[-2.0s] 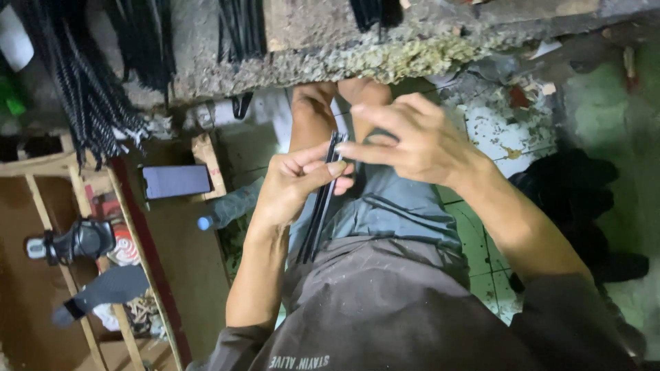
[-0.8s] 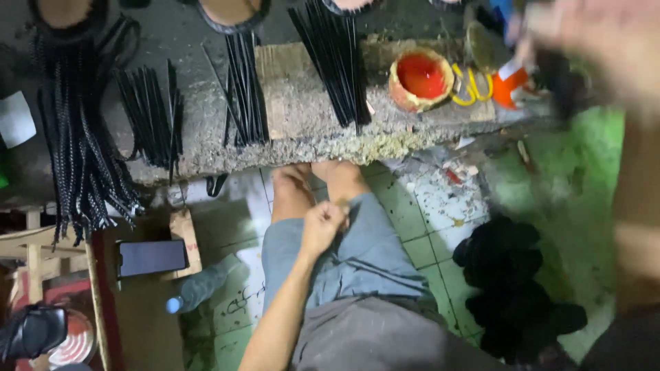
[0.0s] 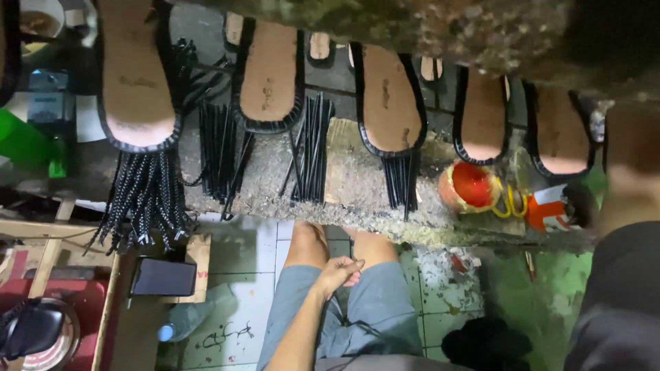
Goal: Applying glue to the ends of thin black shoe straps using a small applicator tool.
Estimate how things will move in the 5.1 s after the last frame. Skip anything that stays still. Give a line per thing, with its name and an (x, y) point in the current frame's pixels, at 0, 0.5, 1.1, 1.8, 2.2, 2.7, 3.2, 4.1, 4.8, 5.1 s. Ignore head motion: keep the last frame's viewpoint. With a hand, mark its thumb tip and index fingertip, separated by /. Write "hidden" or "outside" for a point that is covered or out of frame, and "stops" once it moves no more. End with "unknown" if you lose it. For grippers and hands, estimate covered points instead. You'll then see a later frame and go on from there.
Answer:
bunch of thin black straps: hidden hidden (417, 151) (421, 213) (373, 271) (468, 289) (417, 268) (376, 301) (389, 316) (385, 301)
left hand: (363, 262)/(358, 269) (361, 264)/(358, 263) (354, 272)/(355, 272) (357, 270)/(358, 267) (376, 252)/(370, 244) (334, 140)/(326, 139) (333, 186)/(328, 181) (385, 283)/(381, 273) (393, 296)/(389, 286) (390, 297)/(387, 287)

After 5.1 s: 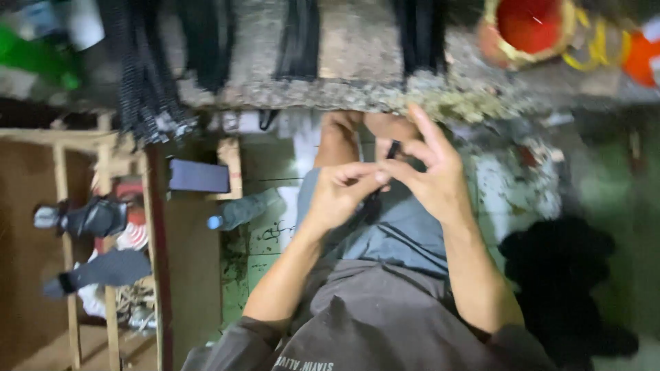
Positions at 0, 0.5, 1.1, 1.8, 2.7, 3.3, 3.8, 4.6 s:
bunch of thin black straps: (379, 180) (382, 183) (370, 173) (373, 174) (368, 207) (350, 212) (351, 220) (349, 221)
left hand: (387, 177)/(385, 168) (226, 55)/(218, 55) (359, 172)/(356, 167) (377, 177)/(372, 161) (386, 182)/(390, 183) (373, 179)/(378, 176) (378, 191)/(383, 173) (373, 188)/(377, 171)
right hand: (387, 157)/(412, 106) (394, 158)/(431, 107) (374, 142)/(407, 96) (376, 151)/(410, 104) (406, 131)/(443, 78) (507, 81)/(501, 84) (405, 162)/(386, 166) (423, 159)/(399, 164)

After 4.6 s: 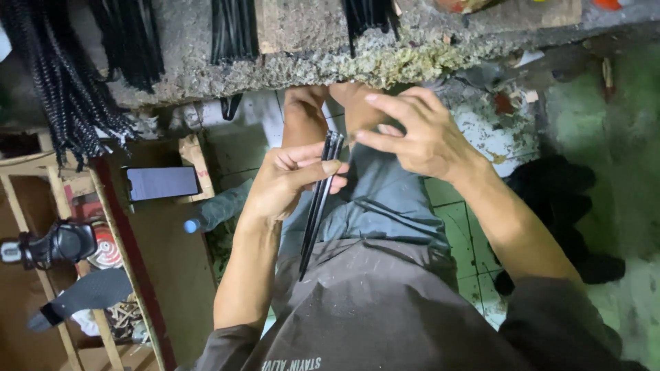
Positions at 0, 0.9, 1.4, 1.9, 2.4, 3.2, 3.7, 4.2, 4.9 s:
bunch of thin black straps: (319, 204) (309, 153) (345, 175) (341, 160) (327, 183) (331, 189) (316, 189) (308, 188) (319, 192)
left hand: (338, 166)/(340, 146) (291, 116)/(279, 99) (343, 180)/(341, 178) (344, 172)/(350, 170) (342, 165)/(349, 174) (343, 162)/(350, 148) (332, 162)/(340, 157) (329, 160)/(338, 147) (338, 169)/(342, 148)
right hand: (385, 126)/(362, 135) (328, 195)/(339, 139) (359, 174)/(331, 130) (336, 140)/(366, 81) (330, 148)/(371, 76) (340, 143)/(382, 72) (377, 62)/outside unknown

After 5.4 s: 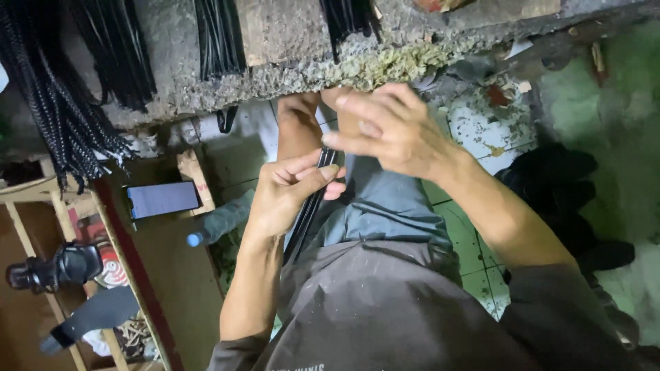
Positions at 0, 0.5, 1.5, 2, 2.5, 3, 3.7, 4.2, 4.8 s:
bunch of thin black straps: (310, 206) (311, 161) hidden hidden hidden hidden hidden hidden hidden
bunch of thin black straps: hidden hidden hidden hidden hidden outside (351, 91) (344, 93) (299, 93)
left hand: (332, 174)/(336, 157) (304, 128)/(298, 112) (354, 131)/(352, 146) (350, 130)/(350, 138) (347, 141)/(338, 156) (328, 139)/(327, 153) (232, 19)/(231, 34) (213, 14)/(210, 23) (308, 127)/(313, 128)
right hand: (366, 113)/(326, 138) (326, 194)/(344, 133) unknown

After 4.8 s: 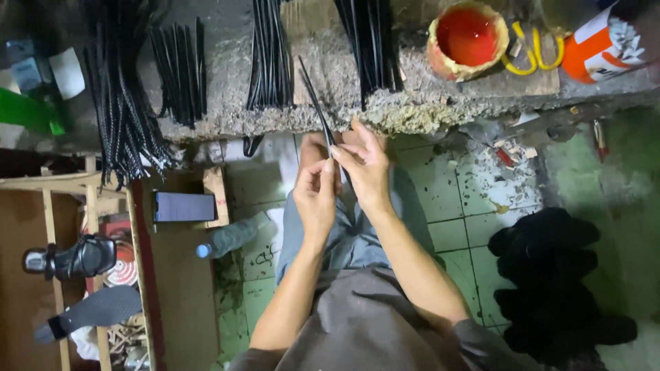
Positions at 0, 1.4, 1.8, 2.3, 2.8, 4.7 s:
bunch of thin black straps: (326, 134) (350, 192) (353, 193) (350, 207) (337, 181) (336, 219)
left hand: (330, 163)/(333, 164) (356, 189)/(351, 178) (269, 120)/(269, 115) (167, 87)/(174, 85) (306, 175)/(311, 175) (355, 198)/(364, 180)
right hand: (333, 149)/(356, 119) (347, 157)/(362, 116) (353, 169)/(378, 121) (348, 178)/(363, 141) (339, 148)/(360, 115) (518, 55)/(525, 29)

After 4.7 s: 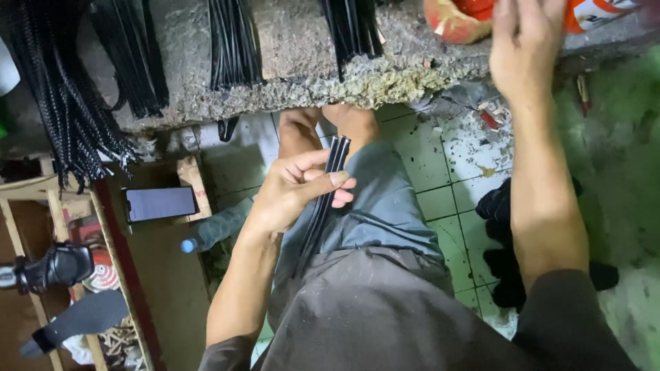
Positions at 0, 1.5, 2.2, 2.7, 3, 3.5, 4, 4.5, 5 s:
bunch of thin black straps: (323, 204) (319, 250) (309, 268) (308, 209) (299, 198) (334, 215) (332, 196) (338, 200) (339, 202)
left hand: (341, 180)/(349, 159) (340, 228)/(345, 194) (328, 243)/(328, 210) (305, 187)/(304, 171) (273, 166)/(271, 146) (334, 225)/(337, 206) (336, 199)/(338, 191) (341, 204)/(342, 197) (341, 189)/(343, 181)
right hand: (507, 1)/outside (375, 186)/(339, 198) (361, 209)/(322, 222) (314, 233)/(330, 173) (322, 239)/(339, 174) (349, 220)/(314, 178) (328, 190)/(355, 129) (341, 165)/(368, 103) (341, 166)/(362, 106)

